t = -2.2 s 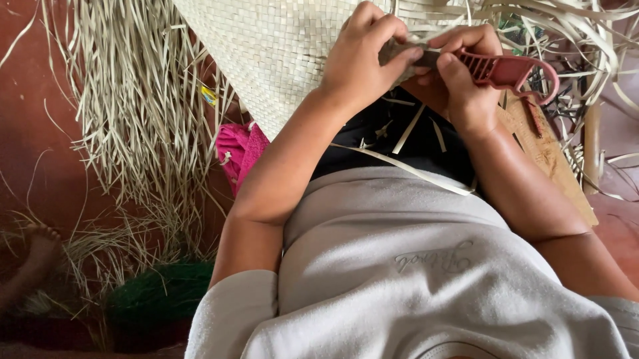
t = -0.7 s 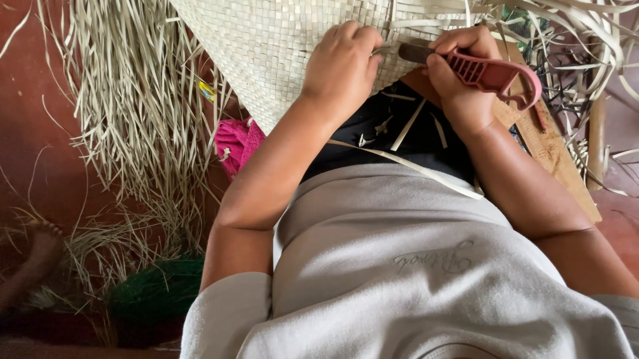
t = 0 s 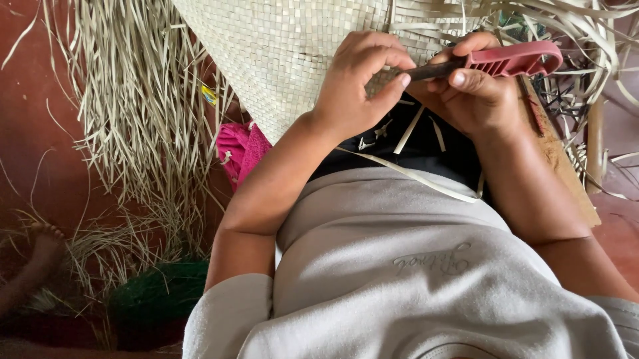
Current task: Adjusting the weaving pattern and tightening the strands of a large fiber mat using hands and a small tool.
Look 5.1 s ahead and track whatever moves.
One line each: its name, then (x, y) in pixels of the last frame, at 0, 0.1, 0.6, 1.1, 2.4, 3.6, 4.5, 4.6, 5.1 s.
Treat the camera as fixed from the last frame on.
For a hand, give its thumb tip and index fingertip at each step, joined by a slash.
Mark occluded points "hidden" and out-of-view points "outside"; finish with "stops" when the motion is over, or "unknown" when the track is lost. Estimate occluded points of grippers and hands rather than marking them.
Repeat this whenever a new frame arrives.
red-handled knife: (487, 62) (486, 60) (492, 66) (469, 74) (458, 75) (476, 65) (470, 61) (474, 61) (516, 97)
left hand: (406, 78)/(408, 72) (406, 72)/(405, 71) (399, 61)/(395, 60) (376, 54)/(377, 47) (389, 64)/(387, 69) (380, 55)/(375, 36) (371, 54)/(370, 51) (379, 46)/(369, 50) (393, 72)/(403, 14)
right hand: (457, 81)/(464, 53) (454, 77)/(460, 51) (456, 61)/(464, 53) (427, 70)/(452, 53) (424, 62)/(439, 56) (433, 59)/(459, 42) (430, 58)/(450, 42) (430, 60)/(451, 45) (458, 100)/(484, 81)

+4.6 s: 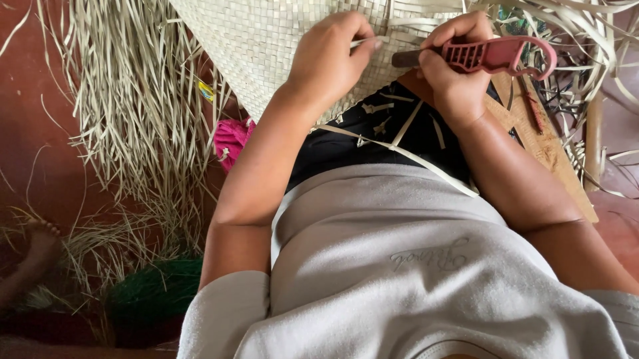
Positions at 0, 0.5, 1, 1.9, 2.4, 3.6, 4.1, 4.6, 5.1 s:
red-handled knife: (471, 56) (513, 92) (408, 129) (420, 128) stops
thin metal weaving tool with red grip: (533, 106) (533, 106) (533, 106) (477, 79) (443, 62) (429, 50) (422, 48) (419, 47) (417, 46)
large woven fiber mat: (278, 45) (276, 43) (295, 24) (279, 27) (273, 43) (277, 49) stops
left hand: (375, 41)/(365, 45) (389, 67)/(399, 8) (391, 50)/(400, 30) (384, 44)/(384, 39) (382, 50)/(397, 41) (382, 50)/(381, 44) (372, 42)/(377, 33) (375, 54)/(379, 37) (382, 44)/(377, 39)
right hand: (427, 55)/(448, 40) (455, 95)/(481, 76) (430, 149)/(429, 126) (578, 113)/(584, 105) (471, 68)/(455, 57) (456, 56)/(440, 51) (443, 56)/(432, 45) (433, 54)/(430, 44) (432, 52)/(430, 44)

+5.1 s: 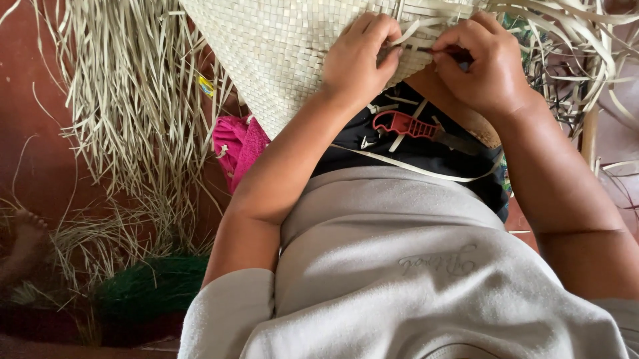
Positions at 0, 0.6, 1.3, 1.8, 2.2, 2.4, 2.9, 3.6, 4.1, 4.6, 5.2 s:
left hand: (393, 47)/(390, 42) (389, 49)/(393, 41) (380, 54)/(384, 41) (379, 47)/(381, 50) (380, 43)/(382, 45) (380, 43)/(381, 48) (381, 45)/(384, 45) (380, 42)/(383, 37) (381, 41)/(383, 40) (382, 40)/(384, 36) (387, 41)/(386, 43)

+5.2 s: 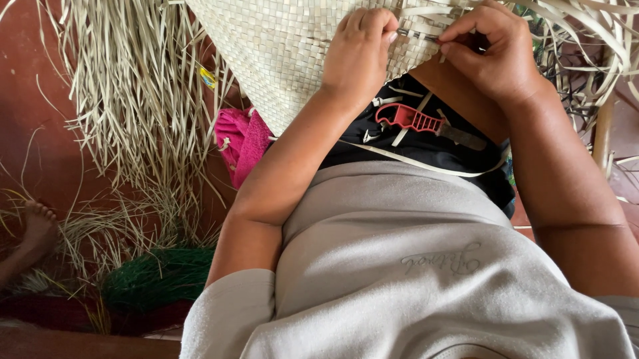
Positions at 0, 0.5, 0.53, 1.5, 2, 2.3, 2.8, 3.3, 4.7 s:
left hand: (391, 32)/(390, 34) (394, 32)/(389, 34) (395, 32)/(389, 34) (393, 41)/(395, 36) (396, 48)/(397, 40) (393, 34)/(388, 33) (384, 36)/(385, 32) (384, 30)/(385, 27) (399, 33)/(395, 12)
right hand: (449, 46)/(447, 41) (447, 47)/(448, 42) (447, 47)/(448, 42) (444, 45)/(445, 40) (407, 37)/(405, 36) (436, 34)/(440, 28) (455, 48)/(460, 37) (452, 43)/(455, 35) (474, 38)/(453, 30)

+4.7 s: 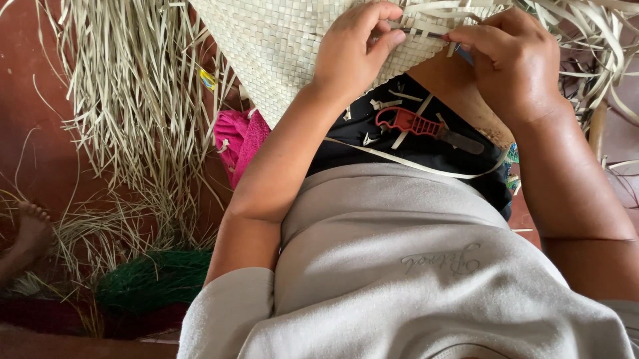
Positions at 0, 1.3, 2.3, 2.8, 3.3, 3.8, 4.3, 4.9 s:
thin metal weaving tool with red grip: (440, 37) (440, 38) (435, 34) (436, 35) (437, 35) (450, 39) (495, 50) (490, 71)
left hand: (401, 36)/(397, 15) (387, 38)/(387, 37) (394, 34)/(389, 28) (398, 37)/(393, 35) (400, 33)/(388, 38) (394, 51)/(395, 30) (393, 45)/(392, 28) (411, 28)/(388, 39)
right hand: (473, 41)/(453, 34) (463, 42)/(453, 35) (459, 40)/(449, 33) (458, 42)/(450, 35) (462, 42)/(450, 33) (481, 51)/(467, 39) (520, 58)/(511, 48) (499, 73)/(500, 69)

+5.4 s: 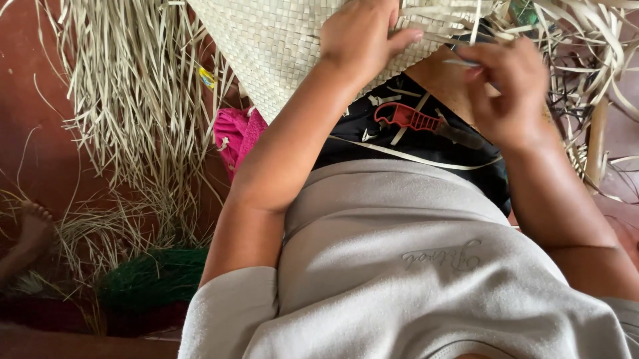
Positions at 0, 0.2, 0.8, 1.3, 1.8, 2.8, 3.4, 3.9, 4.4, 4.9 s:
thin metal weaving tool with red grip: (467, 65) (445, 62) (457, 69) (450, 44) (447, 44) (447, 45) (446, 41) (442, 40) (438, 44) (439, 45)
left hand: (418, 33)/(384, 33) (413, 25)/(386, 33) (398, 28)/(383, 29) (404, 30)/(386, 25) (402, 30)/(383, 28) (406, 33)/(384, 26) (398, 23)/(389, 31) (391, 30)/(388, 28) (403, 39)/(390, 29) (399, 39)/(389, 33)
right hand: (474, 67)/(465, 50) (456, 61)/(446, 32) (477, 83)/(468, 59) (490, 57)/(463, 47) (480, 52)/(462, 44) (482, 58)/(460, 46) (472, 50)/(459, 38) (476, 49)/(453, 36) (464, 55)/(451, 40) (466, 57)/(453, 42)

